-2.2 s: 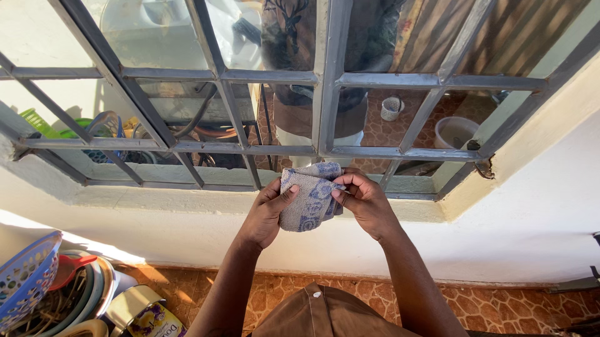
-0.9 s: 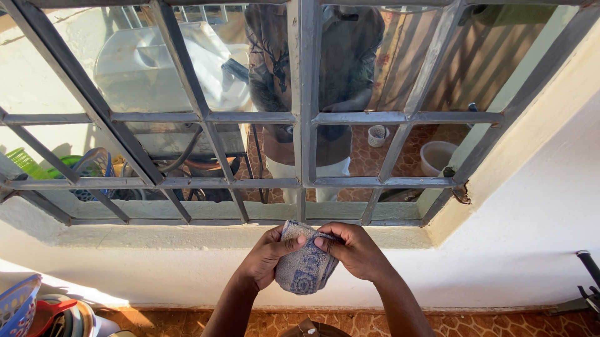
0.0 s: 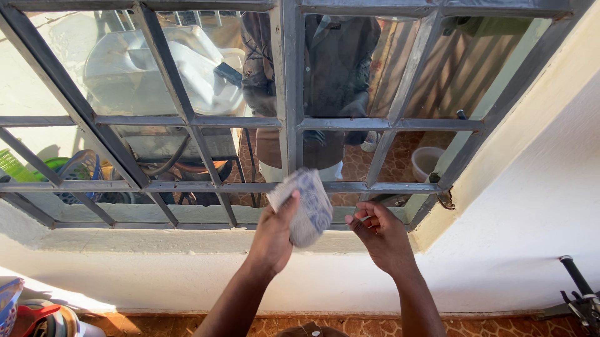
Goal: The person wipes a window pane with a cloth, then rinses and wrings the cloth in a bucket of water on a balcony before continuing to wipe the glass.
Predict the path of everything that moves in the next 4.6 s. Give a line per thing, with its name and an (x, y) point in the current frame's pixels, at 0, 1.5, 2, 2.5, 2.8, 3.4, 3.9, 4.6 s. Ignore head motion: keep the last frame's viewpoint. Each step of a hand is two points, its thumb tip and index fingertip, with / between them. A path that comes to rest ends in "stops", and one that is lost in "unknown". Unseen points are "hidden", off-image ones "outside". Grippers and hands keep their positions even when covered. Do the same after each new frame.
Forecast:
grey cloth with blue pattern: (304, 206) (360, 112) (381, 106) (326, 105) (328, 64) (349, 113) (415, 134) outside
left hand: (294, 196)/(305, 183) (358, 140)/(378, 100) (377, 134)/(394, 93) (341, 125)/(342, 86) (346, 105)/(340, 59) (369, 143)/(363, 105) (382, 196)/(368, 140) (333, 206)/(335, 183)
right hand: (347, 220)/(357, 207) (419, 143)/(426, 137) (411, 128)/(436, 110) (370, 137)/(408, 110) (370, 136)/(410, 110) (379, 149)/(389, 130) (440, 140)/(422, 118) outside

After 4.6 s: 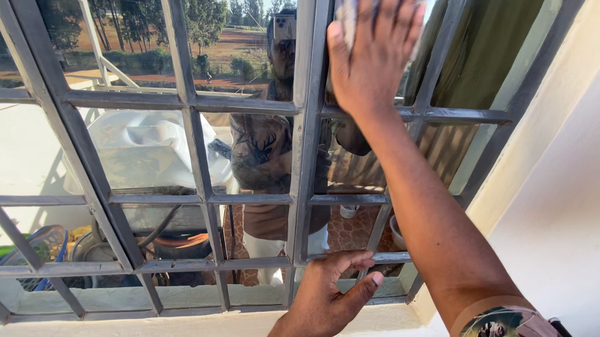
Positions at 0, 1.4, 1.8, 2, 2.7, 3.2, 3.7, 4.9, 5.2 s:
grey cloth with blue pattern: (361, 17) (239, 70) (215, 59) (267, 26) (232, 137) (224, 166) (239, 163) (217, 177) (227, 138)
left hand: (377, 275)/(369, 251) (290, 292)/(288, 267) (294, 278)/(290, 257) (280, 277)/(277, 254) (187, 273)/(196, 245) (197, 283)/(209, 254) (213, 287)/(221, 262) (240, 201)/(220, 166) (263, 162)/(220, 129)
right hand: (347, 27)/outside (203, 106)/(210, 59) (181, 100)/(188, 53) (223, 61)/(240, 13) (201, 162)/(215, 132) (204, 189)/(213, 158) (212, 183)/(223, 153) (250, 203)/(254, 174) (266, 201)/(277, 175)

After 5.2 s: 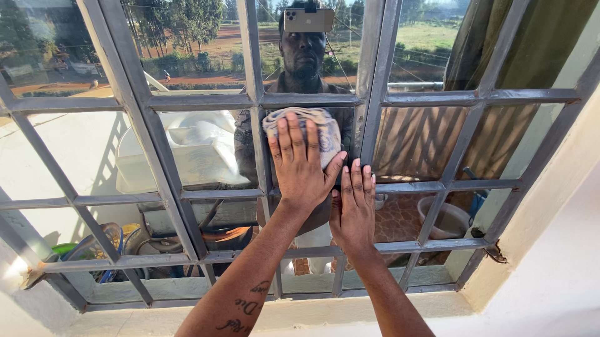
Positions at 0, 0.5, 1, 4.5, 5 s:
grey cloth with blue pattern: (304, 133) (337, 147) (346, 152) hidden hidden
left hand: (337, 154)/(297, 124) (343, 172)/(339, 137) (344, 179)/(354, 147) unknown
right hand: (336, 193)/(346, 167) (348, 192)/(363, 168) (352, 192)/(367, 169) (352, 188)/(375, 166) (355, 188)/(378, 166)

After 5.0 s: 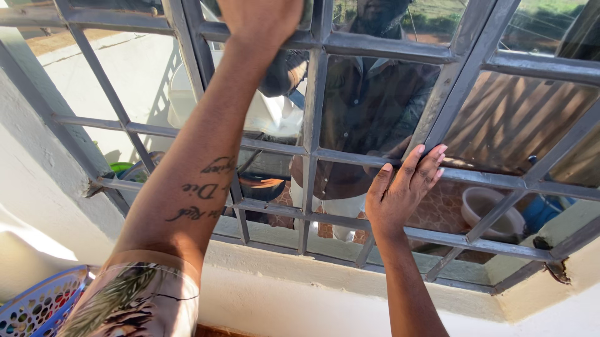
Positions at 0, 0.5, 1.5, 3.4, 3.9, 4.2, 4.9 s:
grey cloth with blue pattern: hidden hidden outside (271, 62) (318, 107) (342, 135) outside
right hand: (388, 166)/(422, 146) (382, 165)/(424, 143) outside unknown

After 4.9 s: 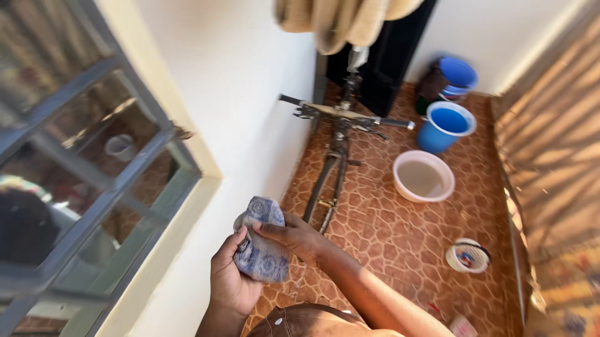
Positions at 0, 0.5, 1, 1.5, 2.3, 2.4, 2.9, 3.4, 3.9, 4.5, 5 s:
grey cloth with blue pattern: (262, 241) (373, 237) (395, 272) (452, 282) (517, 171) (521, 160) (516, 134) (518, 140) (489, 130) (489, 128) (500, 126)
left hand: (236, 230)/(246, 217) (365, 231)/(367, 231) (395, 268)/(398, 272) (452, 272)/(451, 273) (506, 158)/(500, 166) (510, 142)/(510, 154) (520, 118)/(523, 127) (522, 124)/(517, 127) (493, 118)/(494, 124) (488, 114)/(488, 119) (497, 111)/(497, 115)
right hand: (260, 223)/(256, 216) (375, 236)/(377, 234) (407, 281)/(407, 270) (461, 296)/(447, 278) (521, 182)/(520, 171) (522, 171)/(519, 159) (543, 148)/(534, 150) (525, 134)/(509, 135) (493, 127)/(480, 130) (506, 129)/(498, 126) (509, 130)/(503, 124)

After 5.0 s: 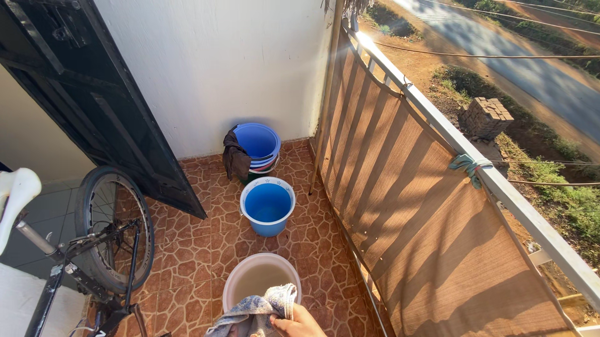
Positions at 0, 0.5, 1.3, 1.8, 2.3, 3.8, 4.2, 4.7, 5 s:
grey cloth with blue pattern: (258, 315) (264, 305) (263, 325) (280, 272) (270, 256) (279, 263) (283, 272) (291, 251) (285, 261)
left hand: (245, 293)/(255, 286) (250, 285)/(259, 279) (251, 292)/(258, 285) (260, 277)/(269, 269) (267, 263)/(270, 258) (279, 271)/(279, 268) (275, 298)/(276, 300) (294, 314)/(293, 316) (288, 308)/(288, 311)
right hand: (271, 319)/(265, 302) (277, 302)/(269, 295) (276, 327)/(270, 313) (298, 270)/(291, 263) (276, 263)/(271, 266) (280, 264)/(278, 268) (286, 267)/(286, 270) (289, 257)/(291, 257) (286, 268)/(287, 268)

